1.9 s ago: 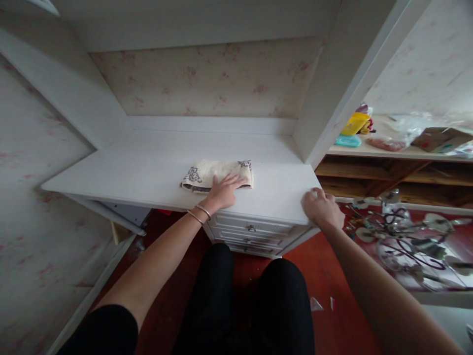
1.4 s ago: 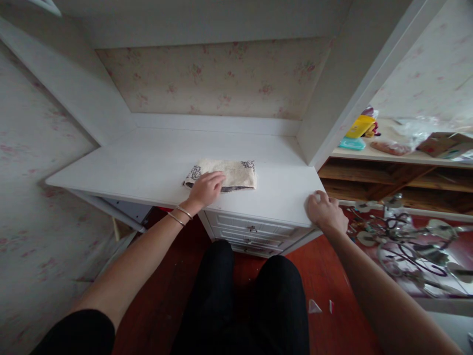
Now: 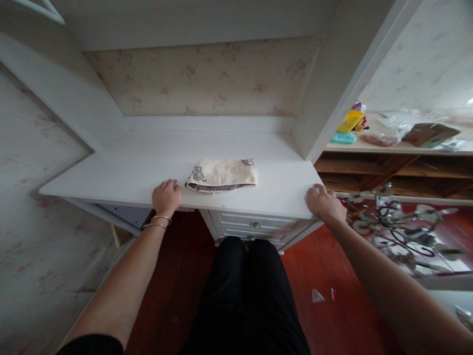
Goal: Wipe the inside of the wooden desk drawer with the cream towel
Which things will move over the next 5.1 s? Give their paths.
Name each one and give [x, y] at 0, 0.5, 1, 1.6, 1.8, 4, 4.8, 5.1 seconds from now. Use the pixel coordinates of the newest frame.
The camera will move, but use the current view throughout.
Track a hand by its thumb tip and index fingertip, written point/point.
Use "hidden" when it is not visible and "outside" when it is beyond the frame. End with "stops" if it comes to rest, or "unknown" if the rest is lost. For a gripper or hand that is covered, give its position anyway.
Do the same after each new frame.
cream patterned towel: [222, 175] [222, 175] [222, 175] [222, 175] [222, 175] [220, 176] [237, 200] [237, 244]
wooden desk drawer with white front: [256, 223] [256, 223] [256, 223] [255, 223] [256, 223] [264, 284] [260, 284] [261, 281]
left hand: [176, 186]/[177, 181] [176, 187]/[177, 182] [205, 205]/[209, 205] [259, 229]/[263, 227] [260, 227]/[262, 230] [216, 329]/[228, 320] [212, 320]/[218, 314] [213, 318]/[219, 314]
right hand: [312, 188]/[315, 185] [312, 188]/[315, 186] [312, 188]/[315, 185] [312, 187]/[315, 185] [312, 187]/[315, 185] [223, 192]/[225, 174] [232, 211]/[223, 194] [235, 259]/[224, 239]

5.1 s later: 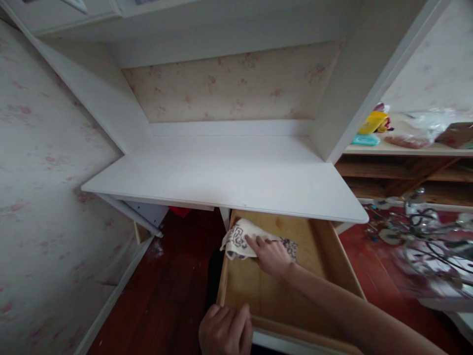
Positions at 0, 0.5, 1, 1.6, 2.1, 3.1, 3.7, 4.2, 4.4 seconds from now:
cream patterned towel: [257, 244] [265, 231] [264, 232] [297, 235] [293, 236] [295, 288] [264, 267] [263, 231] [262, 232]
right hand: [258, 258]/[245, 237] [255, 238]/[243, 221] [250, 238]/[238, 219] [300, 243]/[279, 224] [298, 251]/[286, 230] [298, 316]/[286, 303] [250, 287]/[237, 263] [243, 240]/[239, 218] [243, 238]/[239, 218]

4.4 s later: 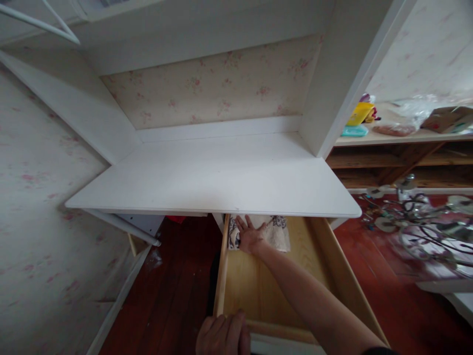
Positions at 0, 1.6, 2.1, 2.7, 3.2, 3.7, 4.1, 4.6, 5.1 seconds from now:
cream patterned towel: [259, 233] hidden [289, 290] [263, 277] [260, 234] [269, 234] [288, 236] [296, 279] [293, 289]
left hand: [239, 321]/[244, 313] [240, 326]/[246, 321] [240, 327]/[246, 322] [239, 323]/[245, 317] [240, 321]/[246, 315] [240, 323]/[247, 318] stops

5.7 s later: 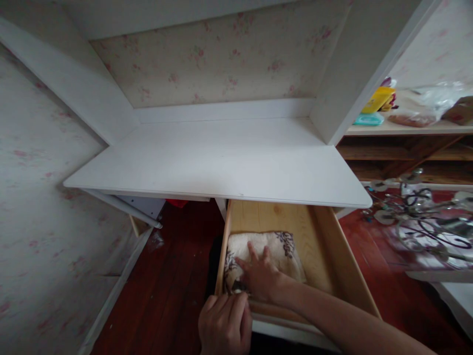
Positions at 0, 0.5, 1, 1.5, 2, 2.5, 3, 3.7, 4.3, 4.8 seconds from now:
cream patterned towel: [262, 259] [272, 241] [281, 224] [292, 226] [291, 221] [247, 235] [240, 235] [244, 273] [262, 250] [274, 289]
left hand: [242, 303]/[247, 298] [242, 302]/[247, 298] [242, 303]/[248, 300] [243, 302]/[249, 299] [242, 301]/[248, 299] [242, 303]/[249, 300] [243, 304]/[247, 296] [243, 309]/[248, 306] [242, 307]/[249, 304] [245, 312]/[250, 309]

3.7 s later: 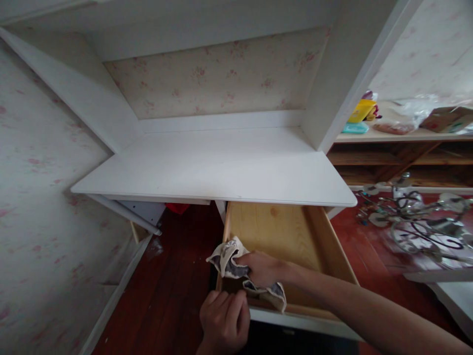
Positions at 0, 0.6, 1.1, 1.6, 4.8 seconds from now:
cream patterned towel: [242, 268] [259, 246] [271, 282] [316, 294] [238, 286]
left hand: [241, 297]/[246, 295] [241, 296]/[247, 293] [243, 300]/[248, 298] [243, 297]/[248, 294] [194, 305]/[202, 296]
right hand: [251, 277]/[238, 276] [260, 252]/[243, 240] [280, 297]/[261, 302] [339, 304]/[326, 304] [253, 280]/[230, 270]

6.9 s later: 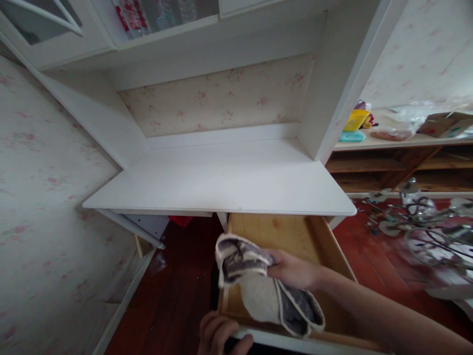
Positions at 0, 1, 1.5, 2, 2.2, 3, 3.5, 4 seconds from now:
cream patterned towel: [265, 283] [375, 296] [321, 260] [305, 238] [304, 239] [256, 237] [305, 241] [317, 228]
wooden desk drawer with white front: hidden [280, 231] [272, 223] stops
right hand: [258, 274]/[249, 270] [381, 303]/[362, 282] [319, 254]/[313, 247] [301, 228]/[297, 220] [296, 229]/[293, 221] [258, 226]/[254, 220] [300, 231]/[300, 226] [313, 221]/[311, 214]

